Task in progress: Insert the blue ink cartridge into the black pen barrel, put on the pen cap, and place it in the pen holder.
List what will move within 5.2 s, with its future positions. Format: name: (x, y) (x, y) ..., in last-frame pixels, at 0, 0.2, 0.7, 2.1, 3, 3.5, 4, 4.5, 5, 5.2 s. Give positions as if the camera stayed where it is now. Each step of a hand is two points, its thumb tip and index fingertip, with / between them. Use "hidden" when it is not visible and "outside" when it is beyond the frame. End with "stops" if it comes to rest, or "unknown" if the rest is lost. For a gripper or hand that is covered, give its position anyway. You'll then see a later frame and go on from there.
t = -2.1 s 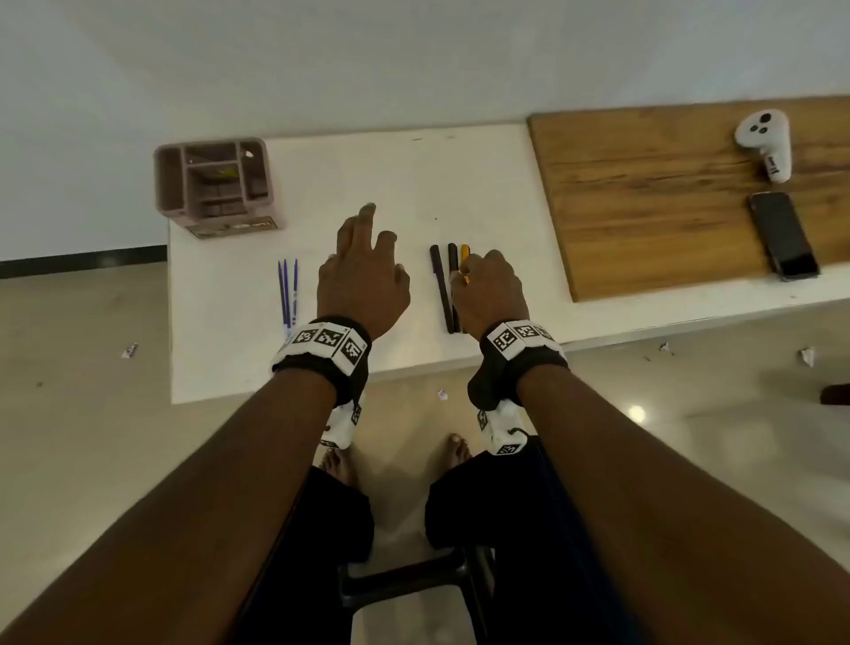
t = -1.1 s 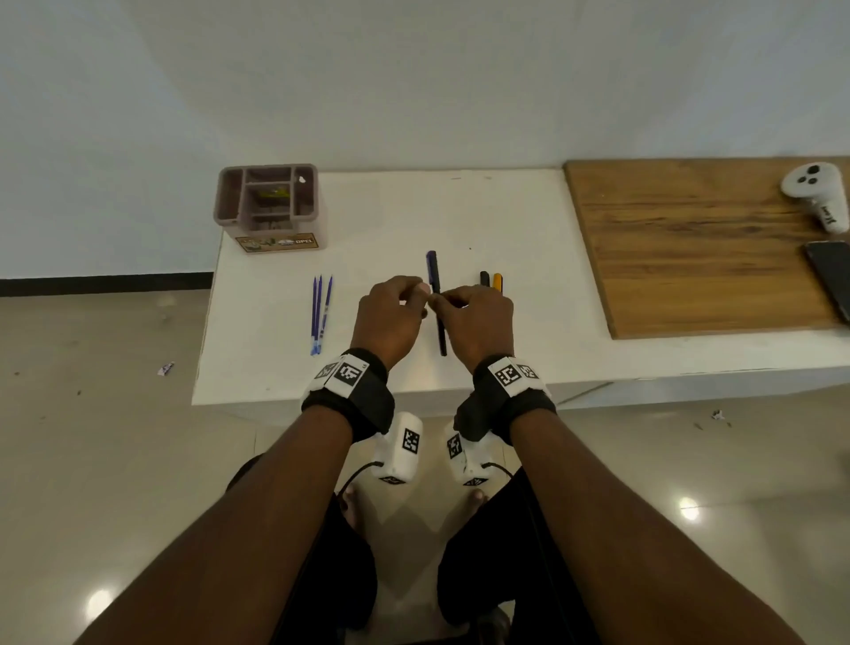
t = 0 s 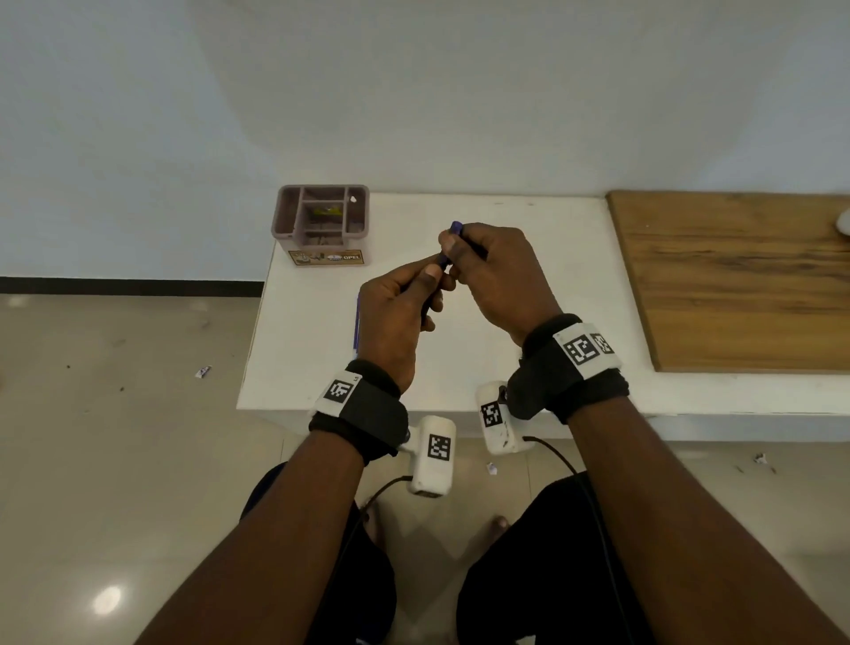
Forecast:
black pen barrel: (433, 286) (420, 286) (418, 283) (392, 302) (396, 316) (419, 330) (420, 337) (422, 339) stops
black pen cap: (453, 239) (441, 232) (437, 234) (441, 260) (426, 284) (417, 299) stops
blue-tipped pen grip section: hidden hidden hidden (394, 266) (400, 297) (429, 287) (433, 285) (435, 288) stops
left hand: (429, 270)/(446, 262) (419, 266)/(431, 260) (414, 270)/(429, 254) (386, 293)/(404, 285) (393, 315)/(403, 313) (413, 318)/(426, 321) stops
right hand: (450, 235)/(445, 259) (440, 227)/(437, 236) (438, 221)/(430, 240) (431, 243)/(445, 242) (397, 272)/(406, 287) (425, 283)/(422, 298) (420, 284)/(435, 292) (417, 287)/(437, 291) (424, 287)/(436, 280) (435, 292)/(439, 269)

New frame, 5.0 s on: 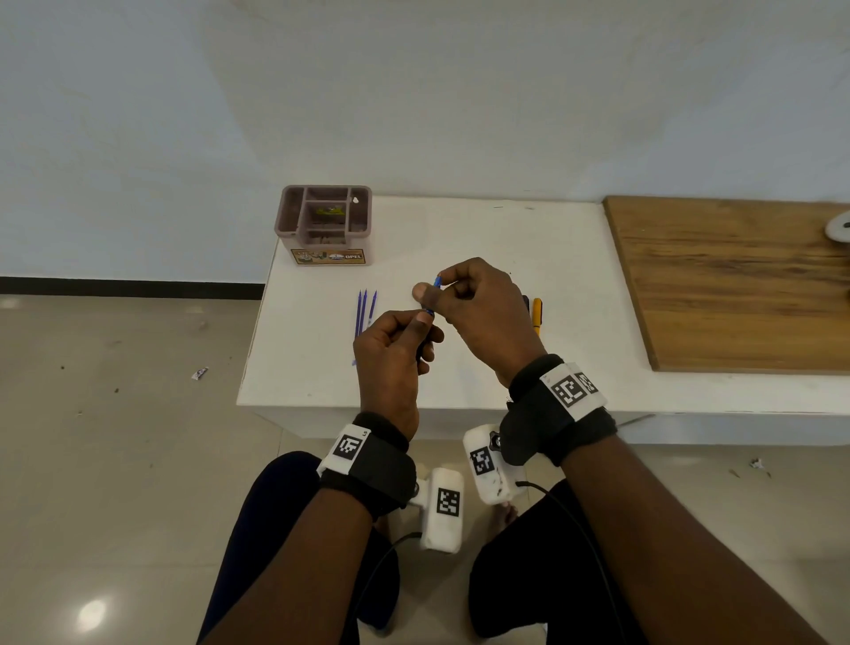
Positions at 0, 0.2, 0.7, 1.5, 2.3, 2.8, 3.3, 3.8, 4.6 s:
black pen barrel: (424, 338) (422, 339) (423, 343) (419, 345) (415, 350) (418, 348) (415, 346) (413, 345) (414, 353)
blue-tipped pen grip section: (437, 286) (436, 289) (435, 296) (431, 300) (426, 302) (443, 284) (446, 245) (444, 316) (441, 325)
left hand: (419, 318)/(432, 324) (419, 319)/(431, 323) (418, 324)/(430, 324) (415, 330)/(428, 327) (410, 333)/(426, 328) (414, 338)/(426, 332) (410, 338)/(420, 325) (409, 338)/(418, 327) (411, 345)/(420, 332)
right hand: (427, 283)/(439, 276) (438, 288)/(443, 266) (429, 285)/(438, 271) (434, 303)/(428, 289) (428, 302)/(424, 291) (449, 276)/(442, 266) (450, 238)/(449, 231) (438, 317)/(446, 314) (453, 297)/(449, 312)

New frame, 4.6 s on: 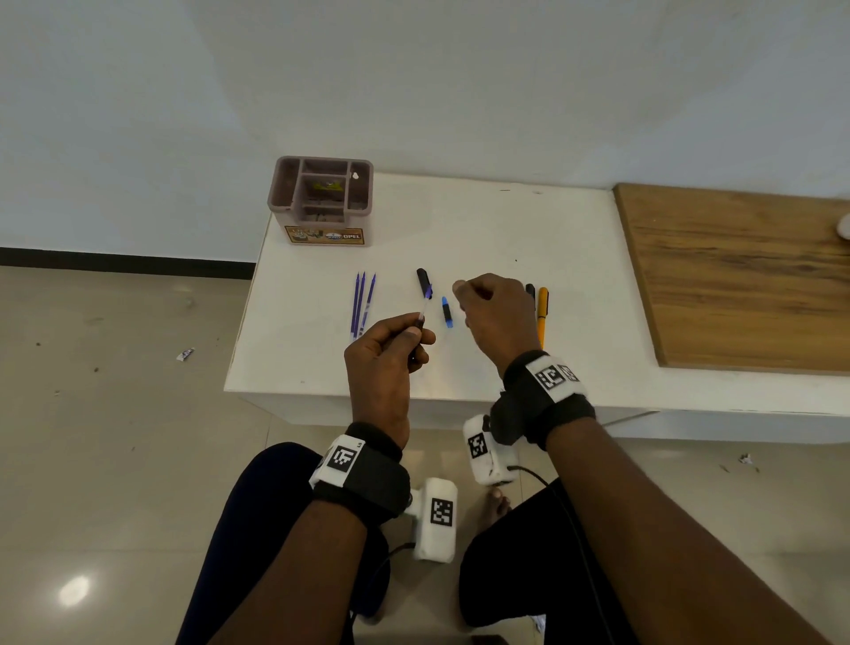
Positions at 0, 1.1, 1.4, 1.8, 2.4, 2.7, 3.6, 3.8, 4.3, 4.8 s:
black pen barrel: (416, 342) (398, 323) (391, 320) (387, 318) (346, 319) (344, 314) (405, 321) (415, 324) stops
clear empty ink cartridge: (425, 305) (418, 234) (400, 224) (403, 231) (403, 250) stops
blue ink cartridge: (368, 302) (368, 302) (368, 302) (368, 302) (368, 292) (375, 327) (434, 248) (438, 247) (433, 252) (419, 276)
left hand: (413, 333)/(423, 320) (396, 335)/(394, 318) (392, 334)/(385, 317) (388, 332)/(381, 315) (351, 327)/(339, 311) (348, 324)/(337, 309) (405, 333)/(401, 311) (413, 332)/(409, 310) stops
right hand: (458, 283)/(453, 299) (422, 233)/(422, 233) (397, 236)/(415, 230) (407, 237)/(423, 225) (361, 294)/(385, 297) (379, 293)/(392, 281) (442, 244)/(438, 242) (442, 244)/(442, 238) (434, 247)/(436, 243) (420, 285)/(419, 291)

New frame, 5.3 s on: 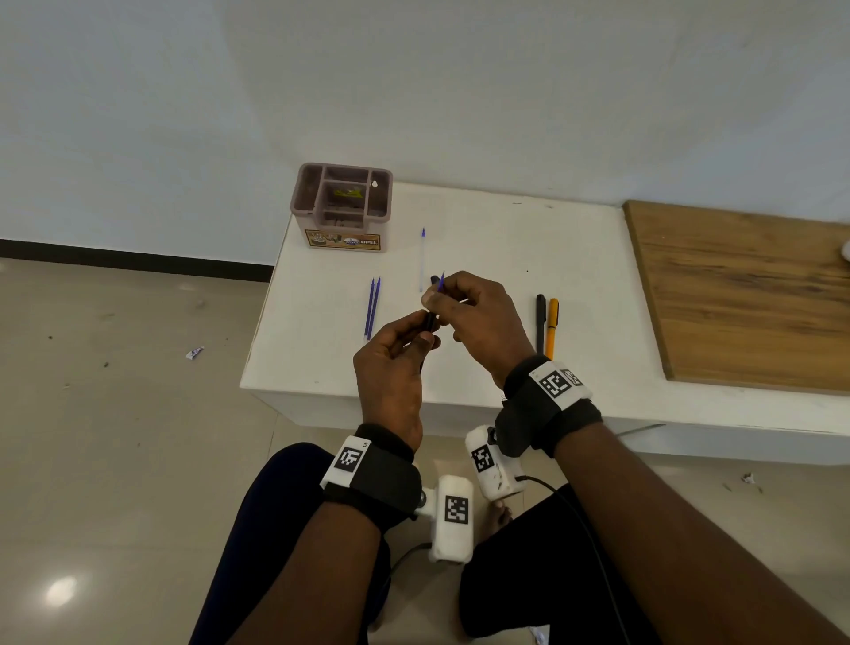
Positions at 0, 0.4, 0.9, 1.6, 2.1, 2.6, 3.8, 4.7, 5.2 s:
black pen barrel: (428, 328) (428, 327) (428, 328) (431, 338) (441, 338) (441, 336) (439, 336) (443, 334) (447, 333)
blue-tipped pen grip section: (459, 320) (459, 320) (459, 320) (461, 317) (473, 257) (463, 268) (452, 298) (455, 297) (460, 298)
blue ink cartridge: (438, 290) (439, 293) (439, 291) (443, 298) (453, 303) (453, 302) hidden hidden hidden
left hand: (426, 337)/(424, 314) (426, 335)/(423, 311) (427, 334)/(422, 312) (432, 343)/(429, 321) (440, 345)/(438, 323) (439, 344)/(438, 322) (437, 341)/(436, 321) (443, 340)/(442, 318) (446, 342)/(446, 319)
right hand: (433, 293)/(430, 299) (435, 290)/(433, 297) (461, 264)/(451, 290) (452, 324)/(475, 325) (477, 252)/(479, 233) (467, 263)/(469, 247) (452, 292)/(458, 277) (441, 280)/(465, 300) (444, 290)/(468, 304)

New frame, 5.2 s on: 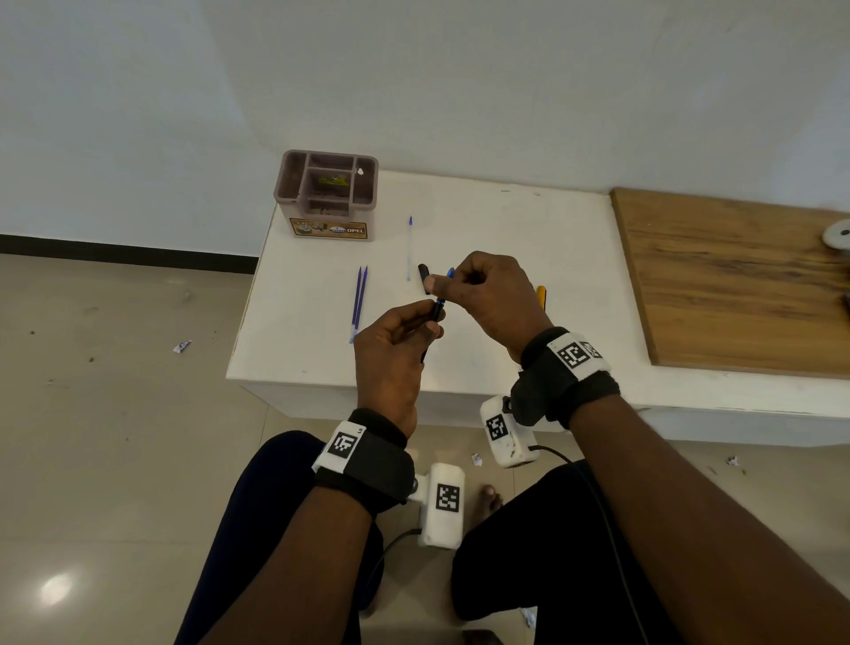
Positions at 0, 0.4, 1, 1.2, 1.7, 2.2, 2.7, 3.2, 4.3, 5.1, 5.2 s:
black pen barrel: (433, 321) (432, 322) (431, 322) (433, 322) (433, 321) (433, 321) (435, 328) (428, 324) (405, 316) (425, 308) (422, 308)
black pen cap: (425, 275) (425, 275) (425, 275) (425, 275) (425, 275) (425, 275) (425, 275) (425, 275) (427, 236) (431, 269) (428, 273)
blue-tipped pen grip section: (446, 285) (442, 289) (444, 288) (445, 286) (444, 287) (444, 287) (443, 285) (436, 281) (410, 282) hidden hidden
right hand: (429, 277)/(454, 291) (445, 279)/(444, 285) (448, 285)/(443, 286) (432, 275)/(453, 292) (441, 274)/(452, 287) (437, 276)/(446, 285) (446, 275)/(441, 281) (429, 272)/(439, 284) (458, 237)/(447, 222) (438, 266)/(430, 251) (434, 269)/(426, 256)

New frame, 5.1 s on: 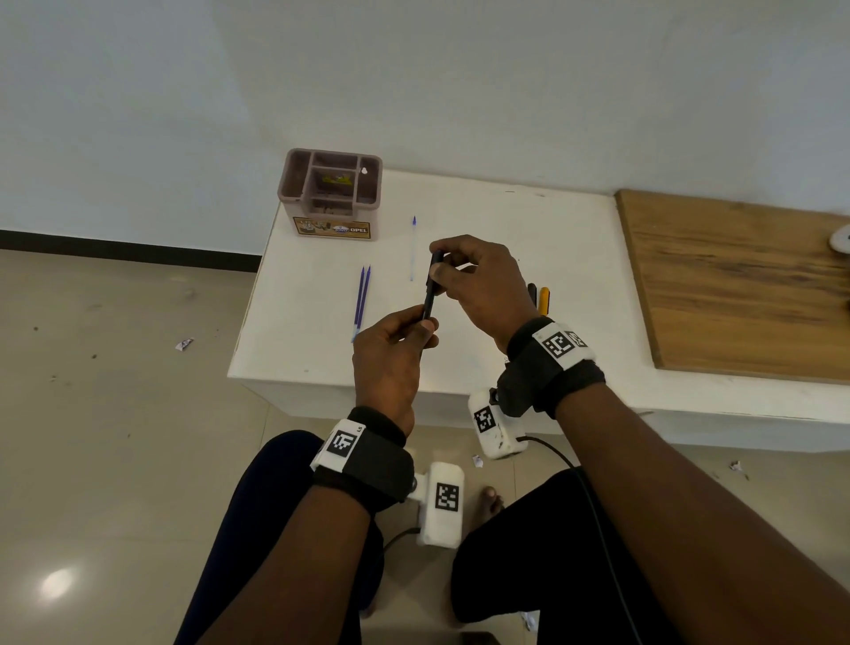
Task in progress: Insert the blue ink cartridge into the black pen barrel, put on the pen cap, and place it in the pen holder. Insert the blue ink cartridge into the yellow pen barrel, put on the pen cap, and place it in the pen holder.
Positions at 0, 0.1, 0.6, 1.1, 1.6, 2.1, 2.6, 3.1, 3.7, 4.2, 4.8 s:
black pen barrel: (428, 309) (425, 309) (423, 308) (401, 265) (366, 176) (370, 192) (370, 185) stops
black pen cap: (434, 270) (432, 273) (429, 274) (412, 216) (375, 131) (372, 165) (369, 153) stops
yellow pen: (543, 302) (543, 302) (543, 302) (543, 302) (543, 302) (543, 302) (543, 302) (543, 302) (549, 327) (484, 315) (456, 338)
left hand: (430, 322)/(425, 307) (428, 322)/(424, 306) (423, 321)/(421, 305) (393, 300)/(376, 289) (373, 304)/(365, 294) (371, 305)/(369, 296) (405, 308)/(405, 297) (457, 327)/(458, 315) (448, 326)/(452, 315) (450, 319)/(457, 311) (450, 320)/(458, 323)
right hand: (441, 267)/(433, 251) (438, 269)/(430, 256) (431, 271)/(428, 258) (410, 229)/(412, 189) (374, 148)/(371, 115) (372, 178)/(369, 148) (442, 236)/(447, 228) (553, 326)/(556, 323) (538, 329)/(545, 340) (474, 315)/(477, 317) (452, 287)/(445, 299)

